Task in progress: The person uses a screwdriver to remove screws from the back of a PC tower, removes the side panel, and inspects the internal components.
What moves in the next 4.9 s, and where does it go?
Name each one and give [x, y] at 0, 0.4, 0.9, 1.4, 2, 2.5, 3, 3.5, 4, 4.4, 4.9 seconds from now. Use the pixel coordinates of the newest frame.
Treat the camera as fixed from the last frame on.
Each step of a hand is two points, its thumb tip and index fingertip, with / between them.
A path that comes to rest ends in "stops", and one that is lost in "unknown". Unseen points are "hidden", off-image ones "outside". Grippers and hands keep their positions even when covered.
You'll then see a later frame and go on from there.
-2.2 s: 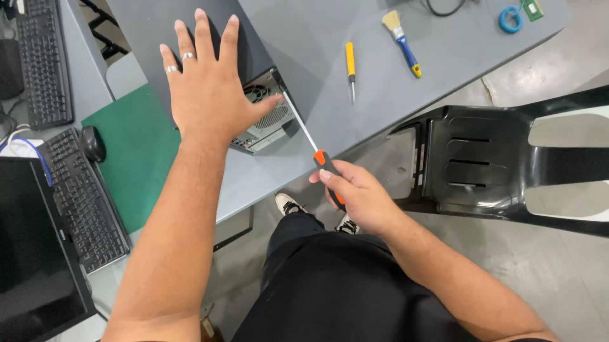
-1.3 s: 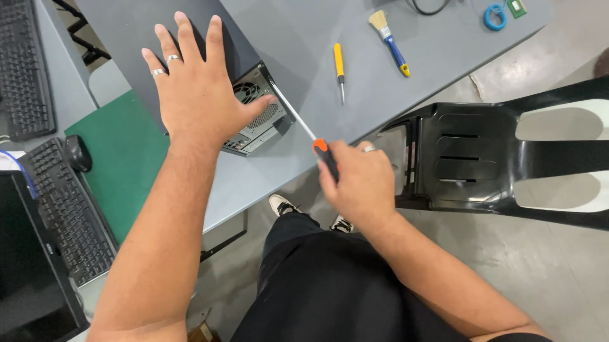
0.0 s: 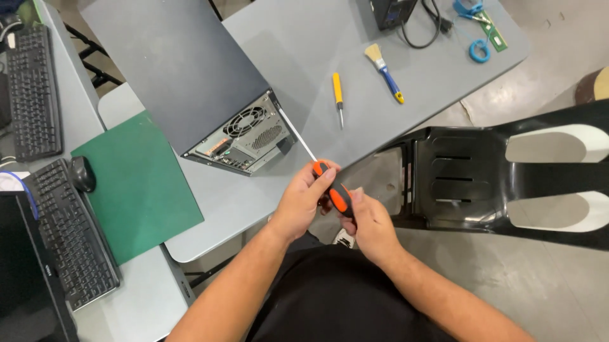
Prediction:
orange and black screwdriver: [317, 163] [316, 161] [321, 158] [328, 161] [359, 162] [261, 1] [107, 74] [86, 97] [70, 76] [76, 80] [79, 74]
left hand: [333, 169]/[338, 171] [336, 163]/[338, 170] [334, 171]/[338, 144] [277, 108]/[278, 102] [284, 109]/[286, 101] [282, 109]/[281, 101] [260, 125]/[269, 119] [241, 166]/[263, 169] [245, 157]/[252, 163] [247, 163]/[244, 166] [251, 158]/[247, 166]
right hand: [357, 184]/[335, 214] [351, 189]/[339, 190] [336, 188]/[344, 169] [353, 190]/[341, 181] [368, 194]/[378, 179] [269, 30]/[250, 12] [149, 69]/[133, 66] [136, 90]/[118, 85] [110, 72]/[102, 66] [112, 74]/[107, 73] [116, 68]/[110, 66]

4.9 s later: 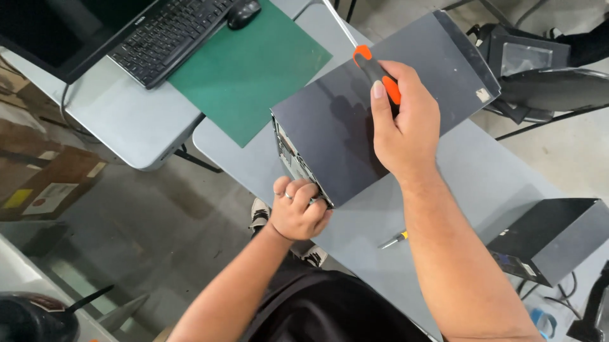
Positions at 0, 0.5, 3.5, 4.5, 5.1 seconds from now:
orange and black screwdriver: [360, 49] [360, 50] [381, 248] outside outside
black vented side panel: hidden hidden [367, 217] [404, 266] [527, 303]
left hand: [327, 207]/[317, 205] [330, 208]/[319, 208] [261, 20]/[260, 24] [336, 174]/[371, 146] [367, 184]/[390, 152]
right hand: [380, 85]/[376, 69] [381, 84]/[377, 67] [361, 236]/[378, 219] outside outside

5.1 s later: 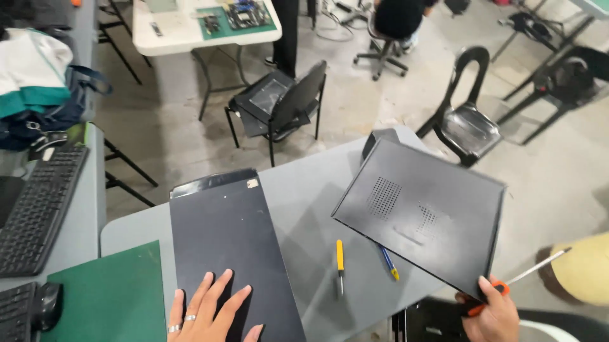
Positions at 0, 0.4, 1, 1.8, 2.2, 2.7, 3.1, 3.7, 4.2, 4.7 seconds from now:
orange and black screwdriver: [504, 286] [444, 226] [420, 224] [406, 264] [292, 281] [293, 293] [327, 285] [351, 285] [358, 321] [317, 292]
black PC tower: [233, 261] [233, 261] [241, 265] [219, 277] [205, 288] [203, 307] [244, 292] stops
black vented side panel: [423, 211] [413, 169] stops
left hand: [260, 320]/[246, 287] [278, 310]/[261, 278] [308, 272]/[260, 234] [270, 299]/[232, 252] [170, 308]/[119, 297] [116, 340]/[126, 337] [187, 328]/[183, 323] [201, 308]/[209, 310] [293, 273]/[280, 278] [290, 272]/[283, 285]
right hand: [480, 278]/[482, 282] [433, 220]/[435, 225] [408, 222]/[408, 229] [394, 252]/[388, 264] [283, 279]/[287, 291] [284, 295]/[290, 300] [315, 285]/[322, 294] [348, 305]/[350, 279] outside/[360, 320] [326, 318]/[325, 288]

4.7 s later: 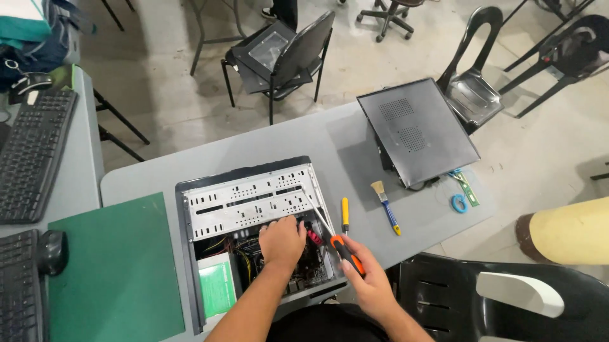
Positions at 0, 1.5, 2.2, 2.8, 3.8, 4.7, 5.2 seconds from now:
orange and black screwdriver: [334, 237] [290, 196] [287, 196] [353, 211] [306, 195] [319, 186] [300, 185]
left hand: [302, 222]/[295, 234] [303, 218]/[296, 235] [311, 239]/[302, 243] [297, 263]/[299, 255] [293, 217]/[298, 203] [288, 214]/[290, 207] [288, 214]/[289, 206]
right hand: [343, 260]/[341, 234] [303, 213]/[298, 194] [301, 212]/[295, 193] [369, 234]/[366, 226] [296, 188]/[308, 196] [335, 164]/[340, 181] [303, 162]/[312, 170]

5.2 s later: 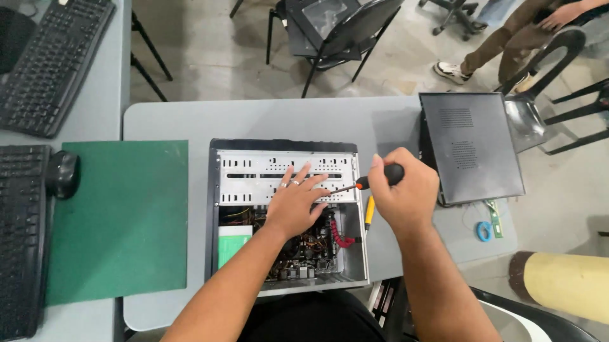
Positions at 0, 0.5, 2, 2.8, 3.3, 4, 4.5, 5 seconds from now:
orange and black screwdriver: [363, 183] [360, 184] [349, 191] [351, 190] [358, 187] stops
right hand: [375, 159]/[382, 171] [378, 159]/[381, 176] [348, 187]/[355, 184] [351, 179]/[356, 171] [368, 200]/[355, 171] [367, 186]/[371, 174] [370, 199]/[369, 177] [362, 191]/[369, 156]

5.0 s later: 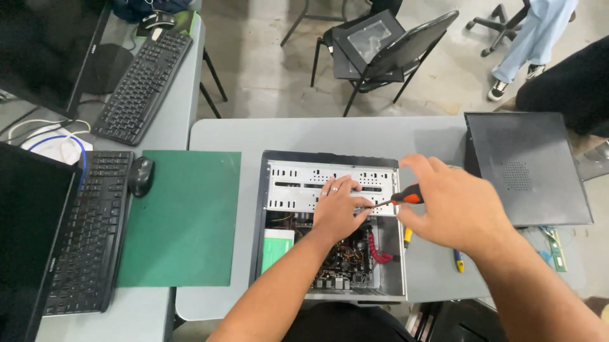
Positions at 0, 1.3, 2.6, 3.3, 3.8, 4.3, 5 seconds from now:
orange and black screwdriver: [397, 199] [401, 204] [431, 279] [426, 264] [418, 284] [423, 311] [445, 325]
left hand: [371, 211]/[372, 209] [372, 214]/[369, 210] [373, 207]/[364, 205] [222, 250]/[222, 254] [210, 231]/[210, 229] [208, 219]/[207, 211] [379, 226]/[367, 242]
right hand: [403, 201]/[410, 169] [410, 205]/[409, 198] [450, 294]/[443, 299] [436, 279]/[436, 290] [429, 299]/[425, 310] [426, 330]/[417, 334] [455, 341]/[440, 341]

